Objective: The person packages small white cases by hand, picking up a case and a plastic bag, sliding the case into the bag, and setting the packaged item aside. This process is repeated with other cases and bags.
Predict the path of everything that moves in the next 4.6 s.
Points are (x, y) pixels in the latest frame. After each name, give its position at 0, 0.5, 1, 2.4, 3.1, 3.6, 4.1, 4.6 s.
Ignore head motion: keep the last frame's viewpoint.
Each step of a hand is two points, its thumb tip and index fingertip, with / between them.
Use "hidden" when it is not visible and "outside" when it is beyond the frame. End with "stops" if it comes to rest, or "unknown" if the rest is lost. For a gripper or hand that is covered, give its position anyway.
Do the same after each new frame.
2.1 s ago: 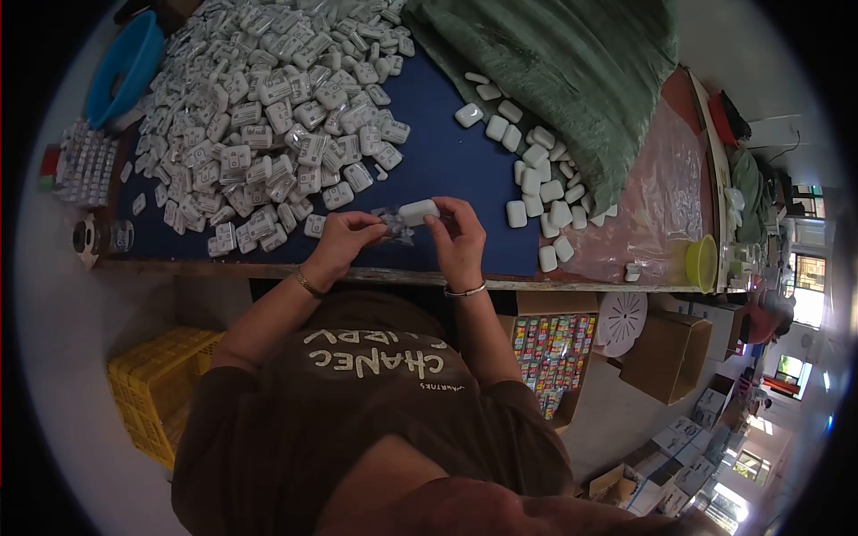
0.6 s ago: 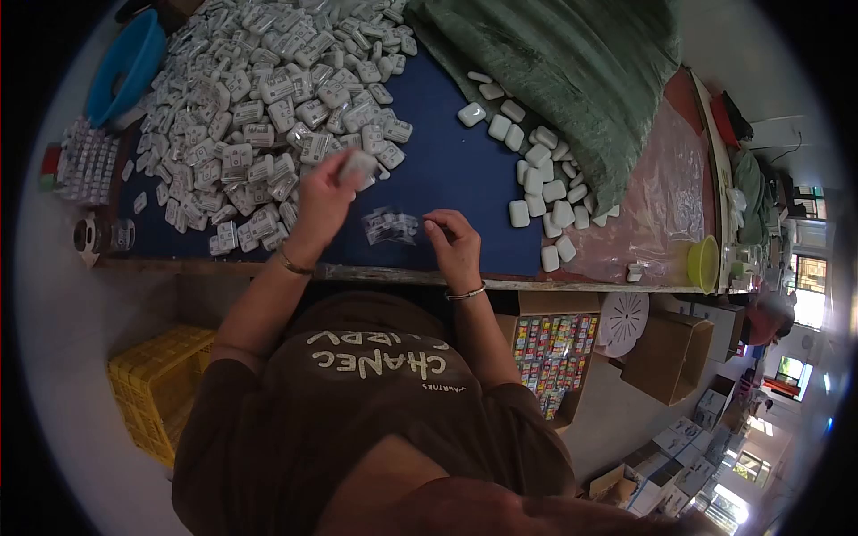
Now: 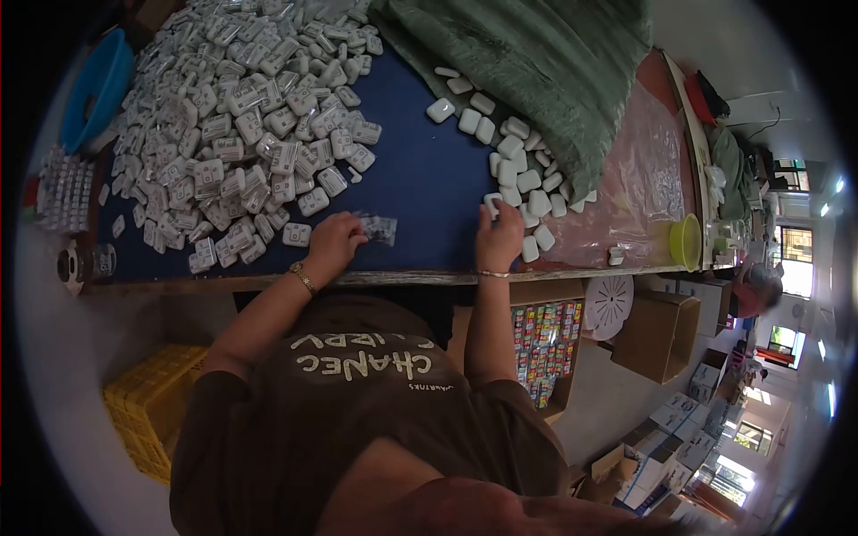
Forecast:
small white case: (492, 205) (450, 214) (368, 237) (386, 212) (374, 221) (372, 229) (366, 231) (321, 150)
small clear plastic bag: hidden (362, 221) (361, 217) (366, 219) (372, 224) (373, 231) (369, 233) (322, 150)
left hand: (363, 244)/(354, 235) (360, 233)/(348, 231) (356, 227)/(356, 232) (363, 239)/(359, 233) (371, 237)/(365, 221) (375, 245)/(376, 246) (371, 225)/(377, 227) (333, 168)/(330, 151)
right hand: (483, 207)/(495, 201) (451, 219)/(462, 206) (378, 237)/(381, 217) (400, 218)/(402, 197) (384, 224)/(391, 210) (386, 223)/(388, 214) (377, 235)/(377, 215) (387, 224)/(387, 207)

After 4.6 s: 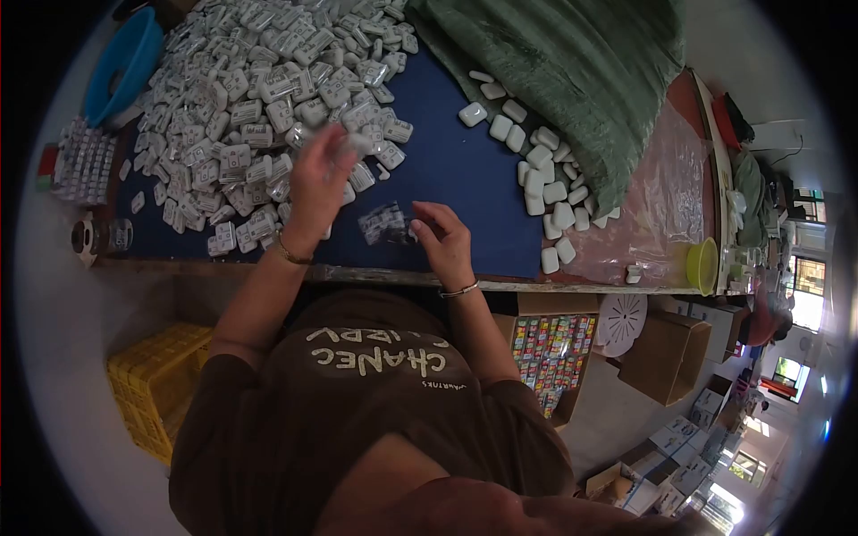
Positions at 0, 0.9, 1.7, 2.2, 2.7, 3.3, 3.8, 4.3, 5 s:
small white case: (534, 184) (495, 192) (425, 214) (425, 212) (413, 221) (398, 225) (395, 227) hidden hidden
small white case: (523, 173) (490, 174) (487, 179) (487, 179) (487, 179) (487, 179) (487, 179) (487, 179) (430, 206)
small clear plastic bag: hidden (389, 217) (394, 219) (399, 220) (407, 223) (398, 226) (394, 228) hidden hidden
left hand: (363, 163)/(361, 147) (383, 226)/(380, 225) (388, 225)/(389, 221) (388, 226)/(389, 222) (393, 231)/(395, 223) (400, 225)/(406, 227) (394, 231)/(403, 226) (382, 221)/(379, 211) (376, 218)/(376, 221)
right hand: (414, 224)/(414, 208) (486, 203)/(506, 179) (429, 222)/(433, 205) (430, 221)/(430, 199) (420, 226)/(430, 208) (409, 234)/(408, 211) (407, 230)/(405, 212) (424, 218)/(422, 200) (430, 219)/(431, 197)

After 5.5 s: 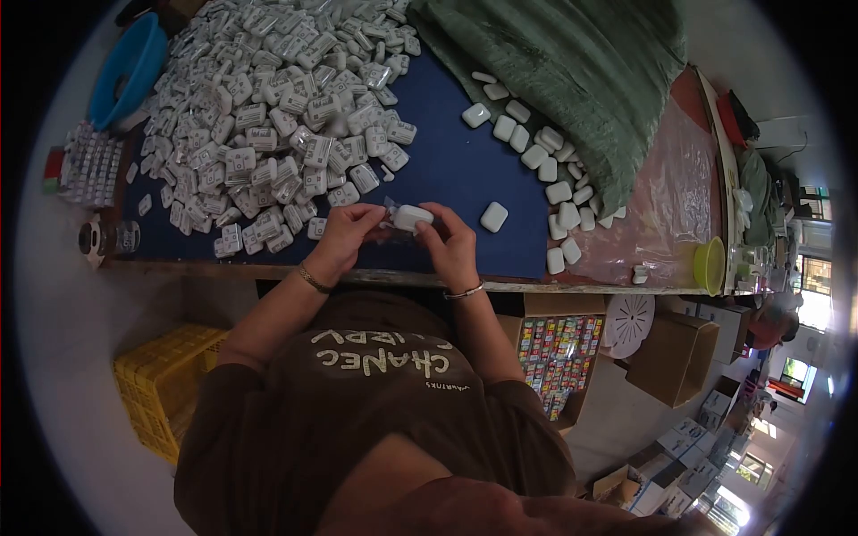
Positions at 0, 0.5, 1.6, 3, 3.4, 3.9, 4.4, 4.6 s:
small white case: (493, 216) (493, 216) (493, 216) (438, 223) (407, 226) (421, 208) (415, 213) (413, 214)
left hand: (380, 209)/(387, 211) (390, 224)/(393, 219) (398, 218)/(404, 218) (386, 218)/(386, 223) (385, 211)/(393, 213) (391, 220)/(393, 214) (392, 221)/(394, 213) (398, 225)/(398, 210)
right hand: (416, 228)/(421, 210) (427, 216)/(432, 197) (406, 230)/(407, 211) (442, 225)/(451, 207) (413, 230)/(418, 214) (431, 210)/(437, 193) (423, 218)/(432, 202) (422, 216)/(431, 204)

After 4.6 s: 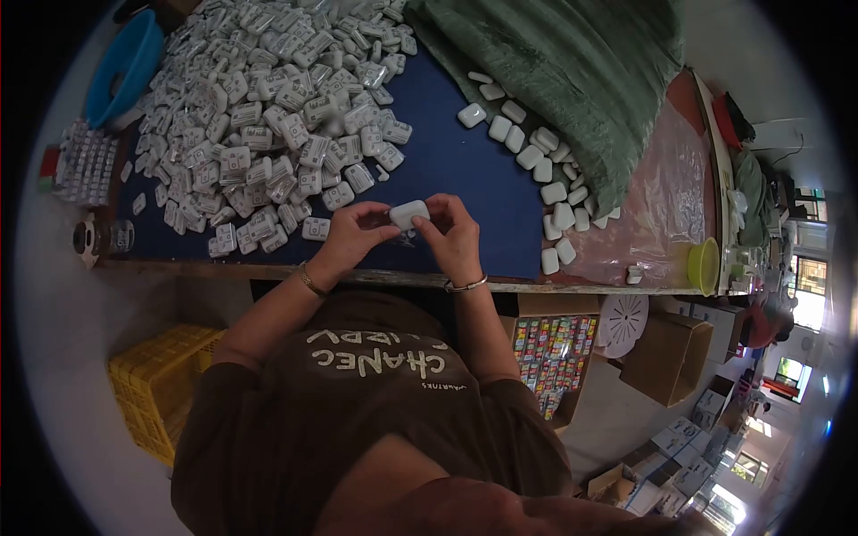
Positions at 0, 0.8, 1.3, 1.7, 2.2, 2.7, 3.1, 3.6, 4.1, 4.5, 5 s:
small white case: (409, 214) (392, 228) (370, 198) hidden hidden hidden hidden hidden hidden hidden hidden
small white case: (528, 157) (528, 157) (528, 157) (528, 157) (520, 161) (407, 221) (416, 214) (420, 214) (419, 217) (411, 219) (400, 228)
small clear plastic bag: (404, 217) (392, 229) (370, 198) hidden hidden hidden hidden hidden hidden hidden hidden
left hand: (393, 225)/(393, 210) (397, 215)/(402, 218) (367, 200)/(367, 189) (391, 234)/(385, 226) (389, 228)/(386, 228) (382, 205)/(390, 209) (385, 213)/(389, 212) (391, 228)/(392, 222) (392, 230)/(392, 224) (396, 231)/(396, 218) (398, 221)/(407, 227)
right hand: (417, 216)/(426, 205) (402, 230)/(404, 211) (411, 224)/(409, 209) (417, 226)/(418, 216) (514, 163)/(528, 150) (408, 233)/(410, 213) (425, 222)/(431, 200) (430, 216)/(427, 196) (430, 219)/(429, 198) (419, 223)/(426, 204) (414, 222)/(416, 207)

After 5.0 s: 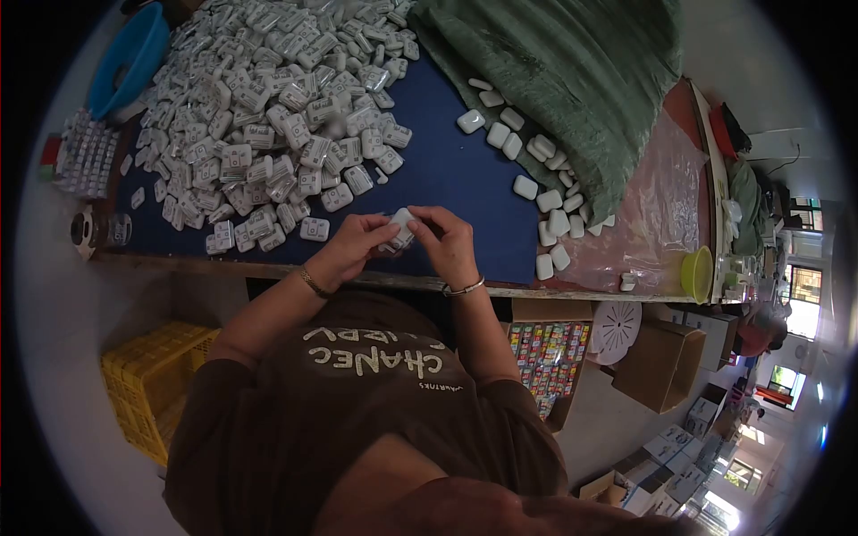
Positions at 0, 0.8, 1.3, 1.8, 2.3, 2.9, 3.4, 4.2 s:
small white case: (399, 229) (329, 152) hidden hidden hidden hidden hidden hidden
small white case: (526, 188) (526, 188) (524, 188) (425, 225) (407, 224) (415, 214) (405, 221) (389, 238)
small clear plastic bag: (398, 230) (328, 152) hidden hidden hidden hidden hidden hidden
small clear plastic bag: hidden hidden hidden (400, 221) (399, 206) (398, 219) (401, 223) (390, 235)
left hand: (396, 223)/(405, 229) (340, 165)/(331, 149) (394, 234)/(387, 231) (388, 213)/(395, 220) (381, 210)/(391, 211) (389, 229)/(389, 228) (395, 229)/(398, 220) (392, 222)/(394, 221)
right hand: (412, 224)/(414, 210) (424, 223)/(423, 208) (516, 186)/(529, 177) (421, 239)/(420, 212) (408, 227)/(423, 204) (420, 218)/(423, 197) (410, 225)/(420, 210) (403, 235)/(402, 220)

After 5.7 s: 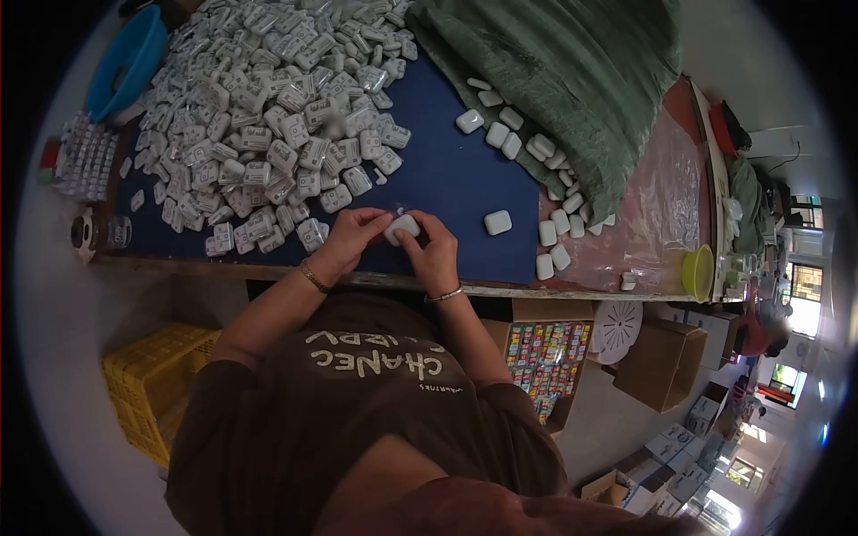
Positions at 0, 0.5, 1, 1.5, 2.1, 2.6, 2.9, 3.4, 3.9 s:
small white case: (402, 229) (415, 211) (414, 217) (401, 223) (359, 181) hidden hidden hidden hidden
small white case: (497, 222) (497, 222) (497, 222) (497, 222) (497, 222) (497, 222) (490, 226) (397, 232) (414, 213)
small clear plastic bag: (397, 214) (397, 221) (401, 220) (400, 226) (359, 181) hidden hidden hidden hidden
left hand: (386, 215)/(394, 217) (386, 225)/(388, 222) (389, 223)/(391, 219) (398, 228)/(399, 226) (366, 183)/(361, 168) (389, 236)/(380, 231) (384, 226)/(381, 224) (381, 213)/(390, 219) (381, 221)/(384, 220)
right hand: (401, 232)/(410, 214) (425, 214)/(432, 195) (421, 219)/(430, 203) (410, 224)/(417, 210) (407, 228)/(410, 208) (464, 215)/(472, 205) (491, 223)/(505, 212) (405, 236)/(410, 217) (427, 217)/(433, 195)

